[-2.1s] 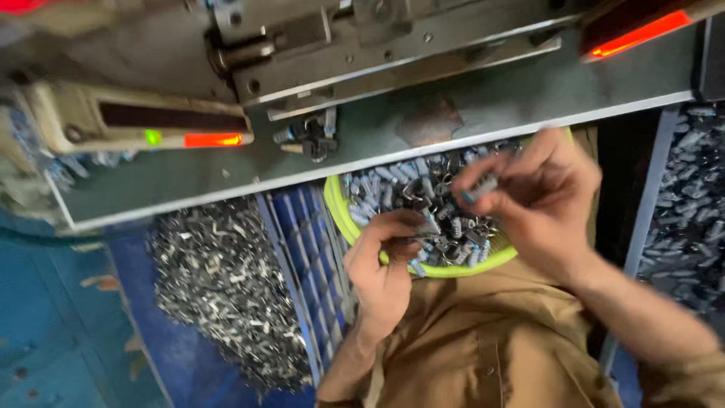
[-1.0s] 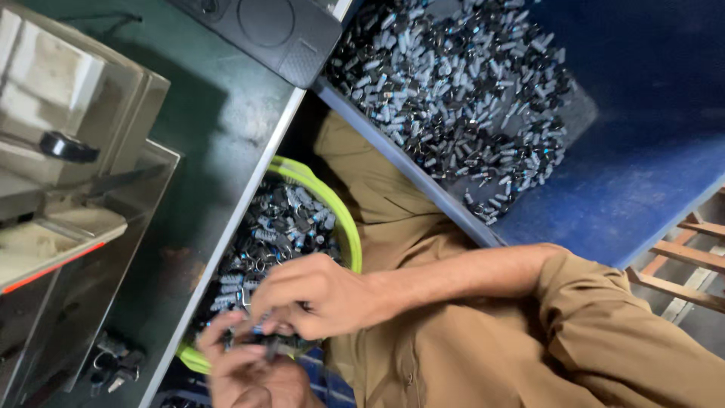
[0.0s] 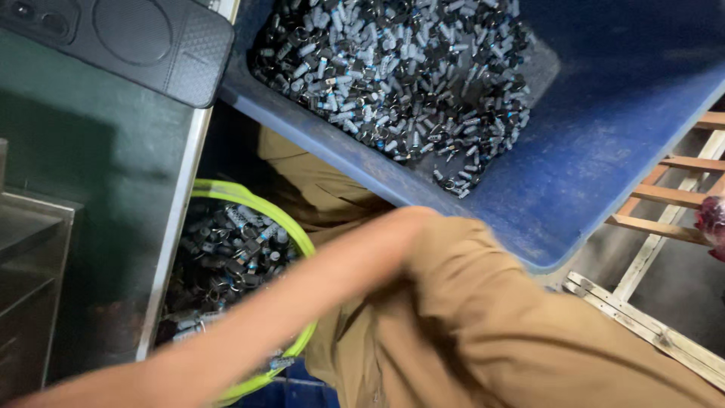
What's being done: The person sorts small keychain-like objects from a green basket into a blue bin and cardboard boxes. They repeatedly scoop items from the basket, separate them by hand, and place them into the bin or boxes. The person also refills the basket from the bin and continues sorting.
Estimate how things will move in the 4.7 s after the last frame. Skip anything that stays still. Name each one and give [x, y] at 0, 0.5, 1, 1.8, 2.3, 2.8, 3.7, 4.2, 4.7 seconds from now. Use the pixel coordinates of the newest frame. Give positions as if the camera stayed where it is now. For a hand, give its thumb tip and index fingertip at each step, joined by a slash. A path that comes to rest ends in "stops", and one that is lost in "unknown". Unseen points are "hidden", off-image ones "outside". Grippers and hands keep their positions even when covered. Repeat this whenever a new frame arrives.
grey lock cylinder with blue tip: hidden hidden hidden hidden hidden [270, 274] [280, 241] hidden hidden
black key with grey lock cylinder: hidden hidden hidden hidden hidden hidden [315, 404] [264, 384] [259, 395]
left hand: [255, 379]/[235, 378] [254, 378]/[233, 373] outside/[245, 388] [207, 395]/[241, 378] [202, 379]/[224, 369] [270, 315]/[237, 305] [297, 370]/[265, 380] outside/[245, 392] outside/[225, 397]

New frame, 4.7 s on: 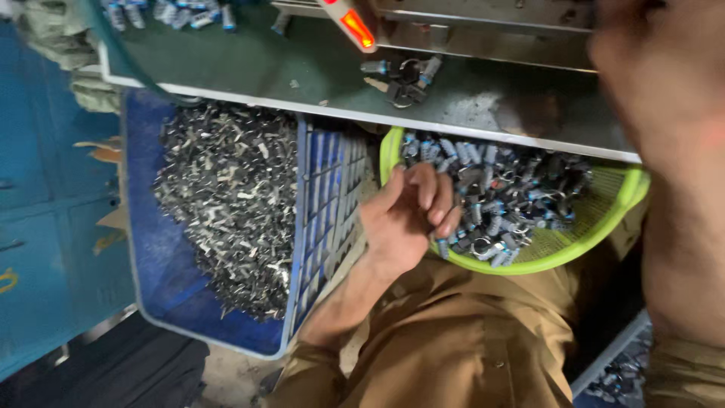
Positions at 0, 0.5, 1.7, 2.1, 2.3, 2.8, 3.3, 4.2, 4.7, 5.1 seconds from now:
grey lock cylinder with blue tip: hidden hidden hidden hidden [471, 215] [485, 211] [531, 200] outside outside outside
left hand: [390, 170]/[418, 205] [488, 220]/[478, 204] [491, 211]/[476, 188] [467, 218]/[461, 211] [456, 221]/[447, 213] [476, 219]/[469, 204] [473, 236]/[471, 230] [471, 183]/[459, 185] [464, 218]/[461, 183] [488, 213]/[486, 200]

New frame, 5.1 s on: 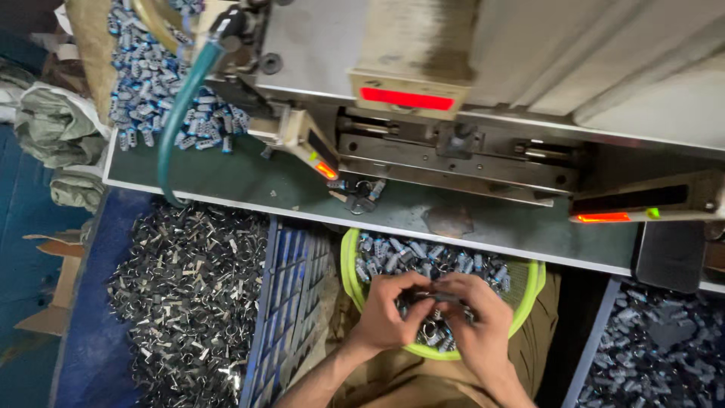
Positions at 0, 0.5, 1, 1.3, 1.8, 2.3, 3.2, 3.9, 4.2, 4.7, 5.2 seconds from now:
black smartphone: [671, 252] [671, 252] [671, 252] [671, 252] [671, 252] [671, 252] [671, 252] [620, 254] [652, 355] outside [672, 388]
grey lock cylinder with blue tip: [449, 298] [479, 264] [470, 137] [477, 137] [477, 137] hidden hidden hidden hidden hidden hidden
grey lock cylinder with blue tip: hidden hidden hidden hidden hidden [452, 294] hidden [385, 124] hidden hidden hidden
black-headed keys on ring: [417, 295] [243, 324] hidden hidden hidden hidden hidden hidden hidden hidden hidden
black key with grey lock cylinder: hidden hidden [396, 335] [394, 332] [393, 334] [387, 335] [378, 336] [377, 334] [376, 333] [379, 334] hidden
left hand: [433, 302]/[430, 290] [304, 326]/[351, 323] [413, 316]/[422, 314] [348, 288]/[357, 288] [407, 305]/[402, 293] [417, 318]/[421, 305] [386, 310]/[387, 313] [403, 305]/[394, 317] [387, 303]/[379, 316] [402, 303]/[392, 314] [410, 307]/[399, 315]
right hand: [447, 307]/[445, 290] [471, 264]/[502, 251] [479, 136]/[478, 141] [443, 298]/[440, 284] [444, 308]/[440, 297] [452, 298]/[477, 292] [563, 259]/[585, 245] [573, 271]/[673, 269] outside/[634, 314] outside/[668, 389] outside/[642, 347]

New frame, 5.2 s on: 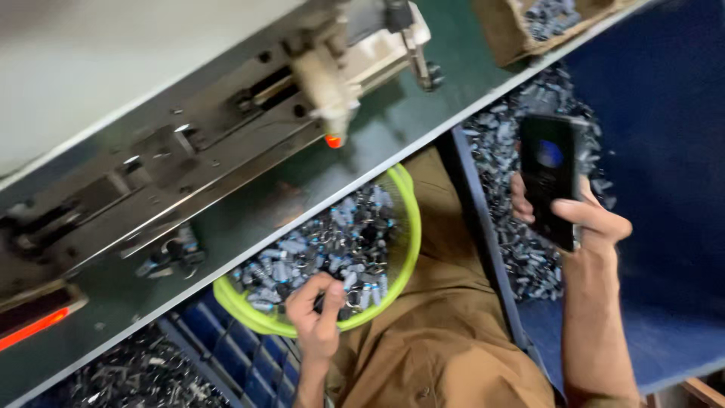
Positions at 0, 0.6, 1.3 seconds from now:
black smartphone: [551, 179] [459, 85] [458, 94]
left hand: [337, 283]/[337, 295] [345, 284]/[345, 292] [350, 281]/[339, 277]
right hand: [558, 209]/[517, 160] [435, 77]/[444, 61] [374, 260]/[374, 249]

